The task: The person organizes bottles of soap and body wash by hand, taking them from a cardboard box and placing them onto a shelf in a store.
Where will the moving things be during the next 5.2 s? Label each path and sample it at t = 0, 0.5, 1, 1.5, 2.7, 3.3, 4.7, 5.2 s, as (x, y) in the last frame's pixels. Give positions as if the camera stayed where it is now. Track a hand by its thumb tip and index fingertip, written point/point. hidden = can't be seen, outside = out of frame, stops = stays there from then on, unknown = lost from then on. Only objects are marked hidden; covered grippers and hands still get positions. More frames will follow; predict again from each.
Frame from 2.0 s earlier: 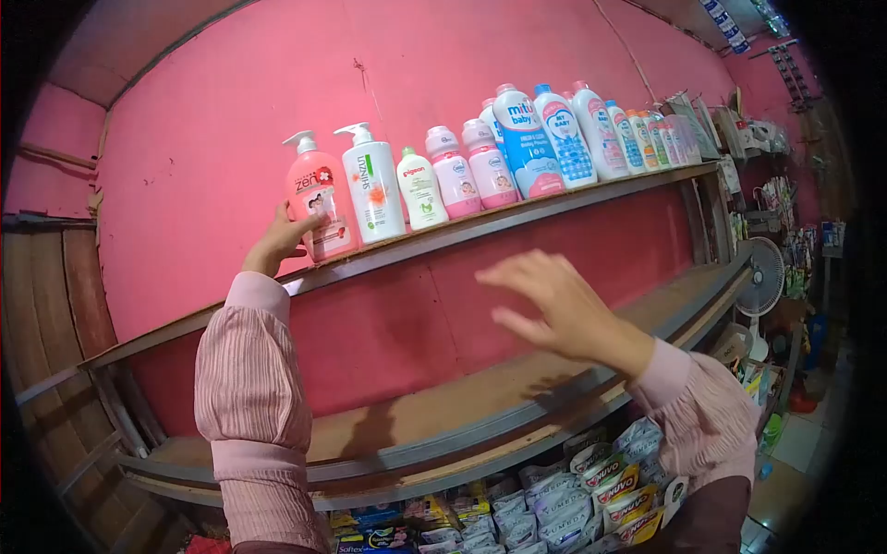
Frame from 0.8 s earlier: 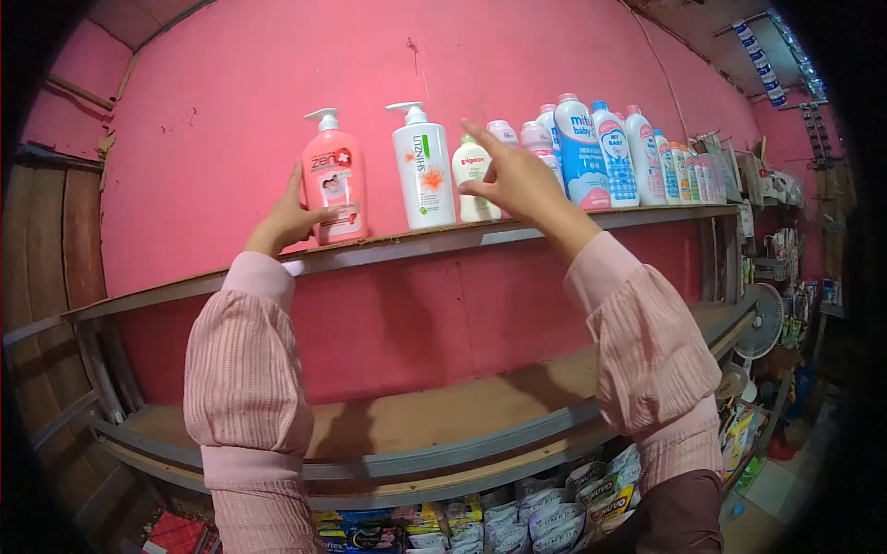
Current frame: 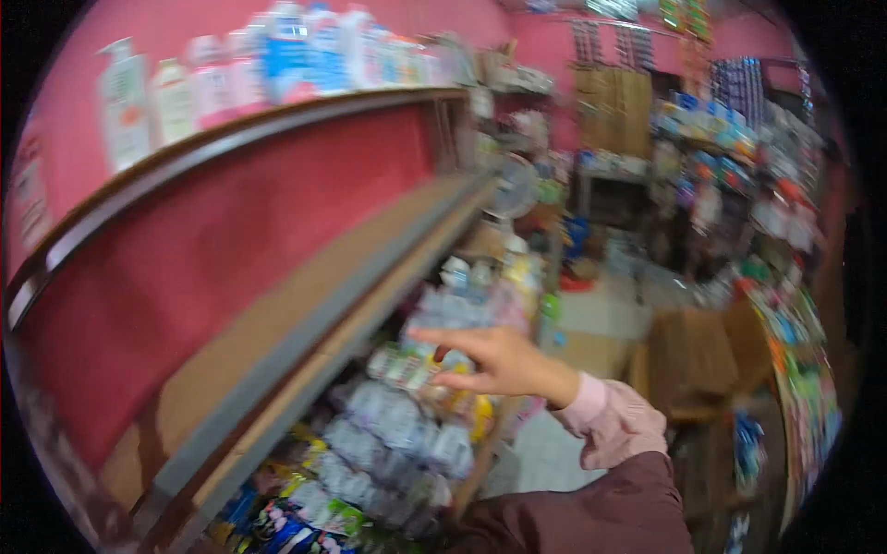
white Shinzui pump bottle: hidden hidden (763, 528) (765, 523) hidden (766, 519) (725, 517) outside
blue SoSoft bottle: hidden (746, 528) (746, 528) (746, 528) hidden (747, 522) hidden outside
right hand: (416, 368)/(391, 307) (705, 505)/(703, 491) unknown

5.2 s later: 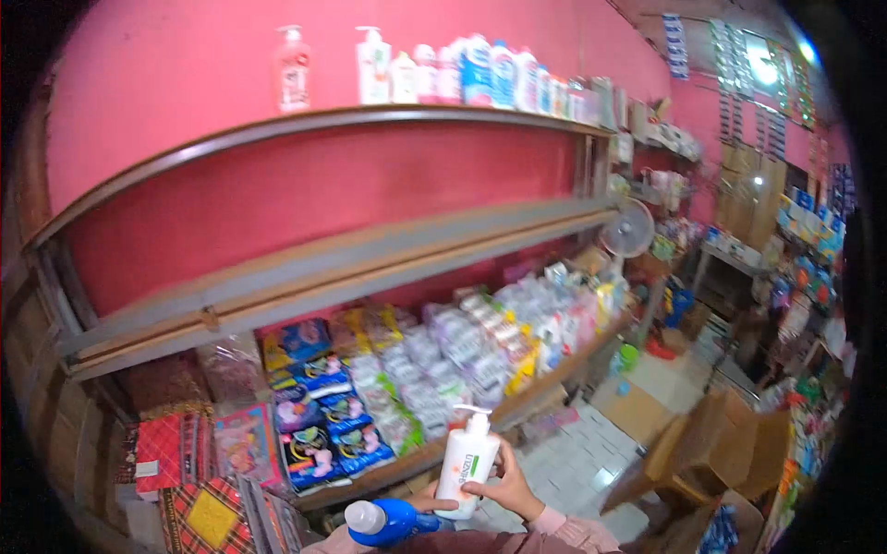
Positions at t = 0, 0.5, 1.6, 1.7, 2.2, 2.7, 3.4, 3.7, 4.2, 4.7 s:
white Shinzui pump bottle: (467, 468) (393, 209) (335, 71) stops
blue SoSoft bottle: (391, 522) (342, 496) (321, 342) (326, 342) (323, 360) (324, 374) (344, 327) (383, 304) (331, 188) (224, 53)
left hand: (449, 493)/(471, 482) (361, 447)/(384, 442) (291, 324)/(322, 305) (296, 323)/(327, 305) (287, 344)/(322, 333) (282, 352)/(315, 337) (292, 327)/(328, 308) (325, 276)/(364, 262) (348, 240)/(315, 225) (233, 77)/(212, 66)
right hand: (466, 486)/(488, 434) (395, 233)/(421, 175) (338, 73)/(353, 38) (337, 73)/(351, 37) (349, 76)/(361, 43) (346, 97)/(347, 65) (364, 297)/(295, 282) (404, 289)/(352, 279) (338, 186)/(326, 156) (305, 51)/(314, 39)

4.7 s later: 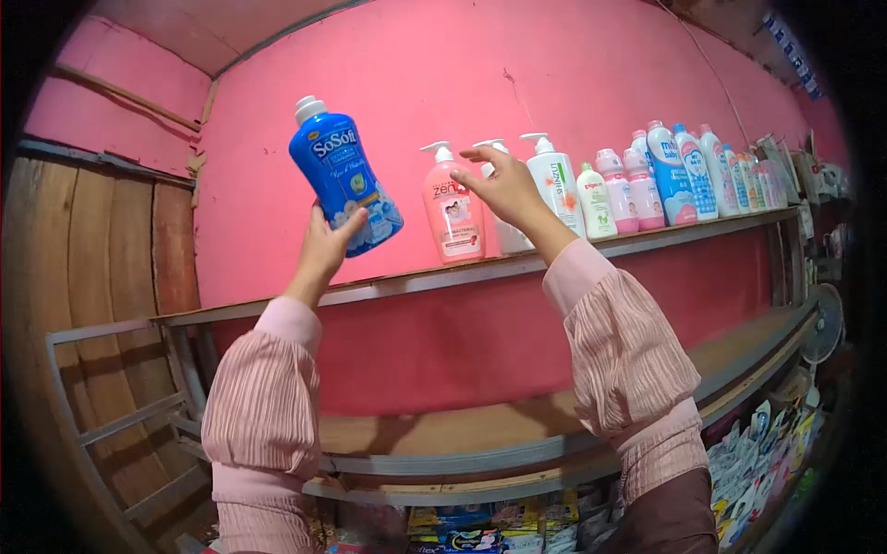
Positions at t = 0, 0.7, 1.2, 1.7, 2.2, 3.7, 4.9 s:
pink Zen pump bottle: (452, 208) (452, 200) (455, 199) (457, 202) (457, 203) (473, 203) hidden
blue SoSoft bottle: (345, 180) (384, 215) (394, 214) (404, 213) (405, 213) (411, 207) hidden
left hand: (366, 212)/(341, 196) (390, 244)/(352, 207) (400, 241)/(359, 203) (413, 243)/(373, 200) (412, 242)/(373, 202) outside unknown
right hand: (454, 174)/(465, 156) (431, 245)/(434, 245) (439, 244)/(439, 243) (450, 239)/(445, 233) (450, 242)/(446, 234) unknown

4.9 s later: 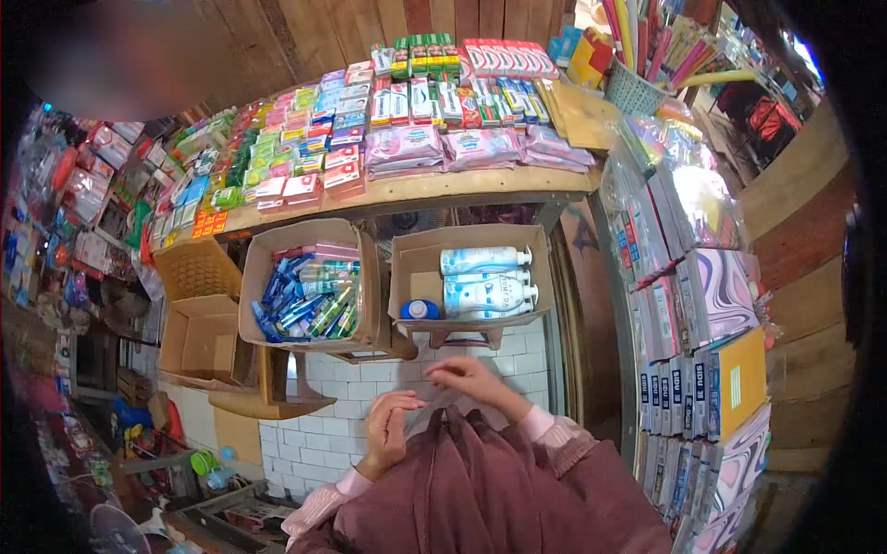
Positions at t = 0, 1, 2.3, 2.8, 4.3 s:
blue SoSoft bottle: (420, 310) (429, 272) (584, 223) (536, 198) hidden
white and blue Yumeda pump bottle: (488, 294) (488, 294) (487, 304) (457, 257) hidden
left hand: (399, 406)/(413, 405) (425, 316)/(409, 302) (478, 314)/(477, 283) (467, 286)/(427, 254) unknown
right hand: (436, 374)/(429, 373) (439, 290)/(422, 274) (575, 243)/(581, 230) (535, 209)/(540, 194) unknown

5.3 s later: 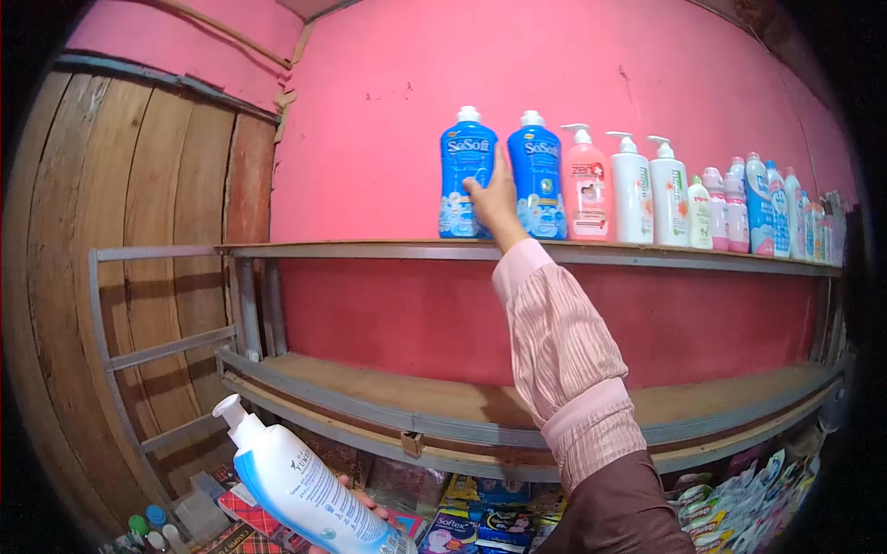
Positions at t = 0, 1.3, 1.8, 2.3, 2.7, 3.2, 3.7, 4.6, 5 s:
white and blue Yumeda pump bottle: (308, 492) (347, 439) (321, 430) (309, 426) (283, 427) (279, 414) (342, 277) (404, 179) (397, 179)
left hand: (306, 544)/(337, 477) (325, 499)/(374, 429) (318, 494)/(366, 427) (316, 496)/(358, 424) (312, 486)/(353, 420) (327, 435)/(333, 410) (301, 438)/(314, 399) (288, 424)/(292, 392) (290, 424)/(297, 392)
right hand: (465, 183)/(498, 141) (512, 217)/(517, 213) (444, 231)/(435, 222) (449, 226)/(445, 221) (435, 229)/(428, 213) (363, 469)/(358, 390) (378, 329)/(404, 254) (400, 201)/(429, 150) (393, 219)/(389, 190)

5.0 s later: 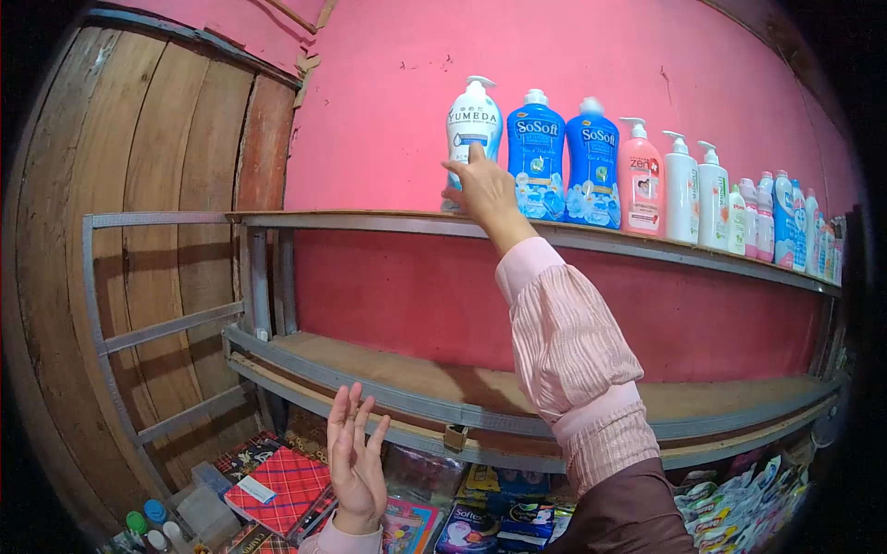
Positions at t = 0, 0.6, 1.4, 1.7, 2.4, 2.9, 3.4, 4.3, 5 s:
white and blue Yumeda pump bottle: (473, 147) (464, 150) (612, 138) hidden hidden hidden hidden hidden hidden
left hand: (340, 428)/(342, 386) (332, 429)/(339, 388) outside unknown

